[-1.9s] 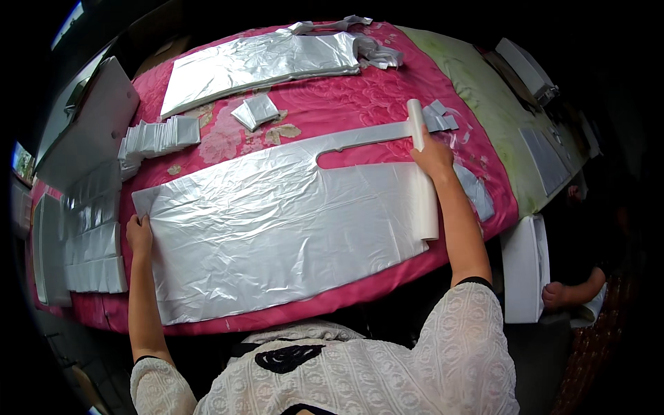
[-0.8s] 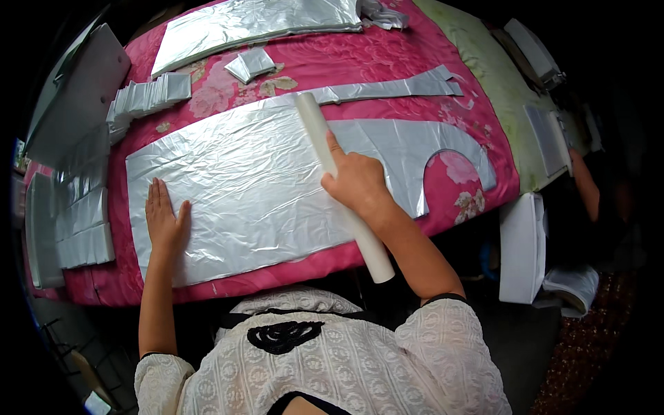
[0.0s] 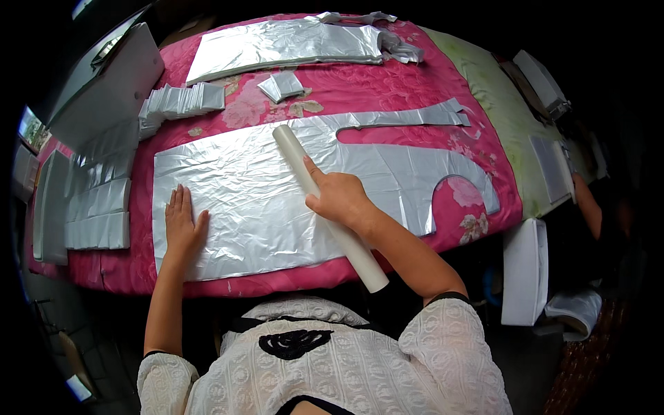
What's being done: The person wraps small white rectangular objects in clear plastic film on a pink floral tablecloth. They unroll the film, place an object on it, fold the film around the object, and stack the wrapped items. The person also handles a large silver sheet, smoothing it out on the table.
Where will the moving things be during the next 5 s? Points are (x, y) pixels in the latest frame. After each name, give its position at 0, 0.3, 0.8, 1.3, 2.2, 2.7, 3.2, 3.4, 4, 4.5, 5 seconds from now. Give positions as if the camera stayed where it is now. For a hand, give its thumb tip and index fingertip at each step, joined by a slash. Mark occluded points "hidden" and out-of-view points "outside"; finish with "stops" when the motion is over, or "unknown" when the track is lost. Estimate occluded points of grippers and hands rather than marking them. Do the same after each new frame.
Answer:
white plastic pipe: (330, 205) (399, 174) (472, 169) (316, 210) (330, 212) stops
thin translucent plastic apron: (296, 202) (296, 202) (296, 202) (296, 202) (318, 198) (320, 198) (327, 196) (327, 192) (268, 209) (249, 207) (245, 200)
right hand: (315, 197)/(313, 154) (387, 162)/(396, 129) (468, 150)/(484, 131) (309, 201)/(329, 174) (473, 175)/(475, 173) (479, 184)/(482, 183) (474, 174)/(481, 182) (398, 191)/(401, 192) (328, 287)/(353, 262) (340, 286)/(353, 277) (336, 267)/(360, 270)

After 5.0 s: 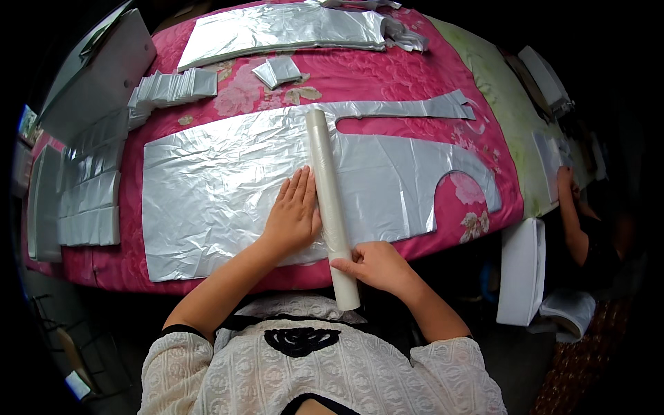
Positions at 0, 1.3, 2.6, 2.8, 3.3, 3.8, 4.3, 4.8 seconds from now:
white plastic pipe: (331, 206) (325, 205) (154, 236) (143, 232) (207, 238) (218, 259) (216, 297) (258, 216)
thin translucent plastic apron: (237, 194) (212, 203) (146, 222) (128, 208) (203, 212) (217, 232) (313, 151) (267, 178)
left hand: (315, 208)/(310, 173) (253, 256)/(262, 230) (184, 302)/(173, 289) (153, 325)/(182, 296) (198, 292)/(220, 284) (210, 315)/(226, 307) (196, 347)/(209, 333) (241, 246)/(239, 224)
right hand: (332, 265)/(357, 266) (228, 218)/(214, 187) (142, 229)/(139, 184) (124, 212)/(133, 199) (195, 180)/(207, 170) (233, 171)/(242, 176) (351, 97)/(353, 103) (280, 116)/(287, 120)

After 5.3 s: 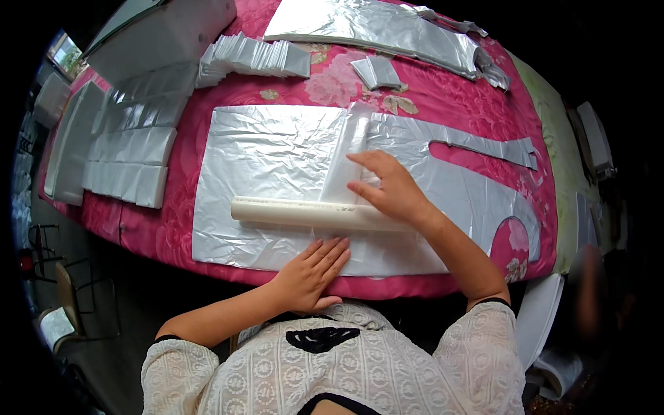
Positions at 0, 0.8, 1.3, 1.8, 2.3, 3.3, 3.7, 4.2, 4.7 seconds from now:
white plastic pipe: (334, 216) (347, 212) (356, 130) stops
thin translucent plastic apron: (341, 182) (343, 194) (339, 213) (342, 225) (347, 190) (351, 213) (352, 201) (357, 198) (347, 197)
left hand: (344, 301)/(345, 252) (340, 296)/(352, 253) (318, 289)/(337, 271) (316, 252)/(339, 226) (345, 241)/(343, 198) (330, 246)/(346, 229) (336, 220)/(333, 189) (366, 225)/(359, 178) (355, 236)/(340, 189)
right hand: (353, 183)/(352, 153) (356, 224)/(346, 199) (364, 195)/(342, 178) (359, 239)/(349, 226) (357, 201)/(360, 208) (368, 229)/(356, 219) (366, 210)/(364, 212) (362, 196)/(370, 211) (354, 197)/(356, 165)

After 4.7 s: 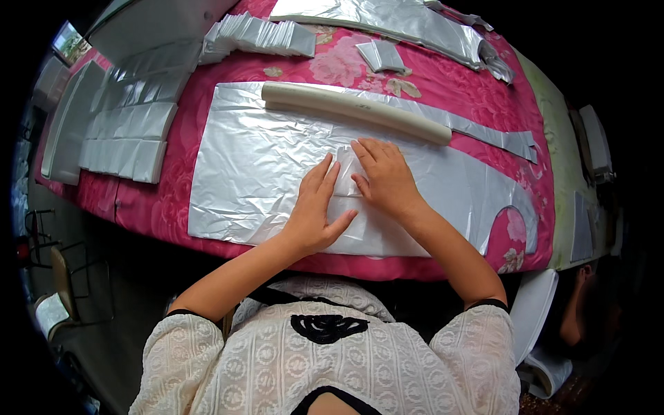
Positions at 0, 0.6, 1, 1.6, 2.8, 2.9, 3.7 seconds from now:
white plastic pipe: (360, 109) (360, 109) (360, 109) (360, 109) (392, 177) (393, 180) (410, 190)
thin translucent plastic apron: (348, 173) (249, 253) (371, 54) (400, 60) (430, 66) stops
thin translucent plastic apron: (376, 185) (376, 185) (376, 185) (376, 185) (376, 185) (376, 185) (359, 180)
left hand: (353, 215)/(340, 167) (251, 274)/(255, 271) (255, 256)/(255, 236) (261, 259)/(261, 238) (401, 228)/(407, 184) (404, 231)/(410, 187) (419, 211)/(412, 204)
right hand: (354, 177)/(356, 144) (245, 269)/(233, 246) (387, 55)/(389, 52) (376, 65)/(393, 54) (488, 199)/(497, 184) (500, 201)/(508, 189) (408, 246)/(415, 231)

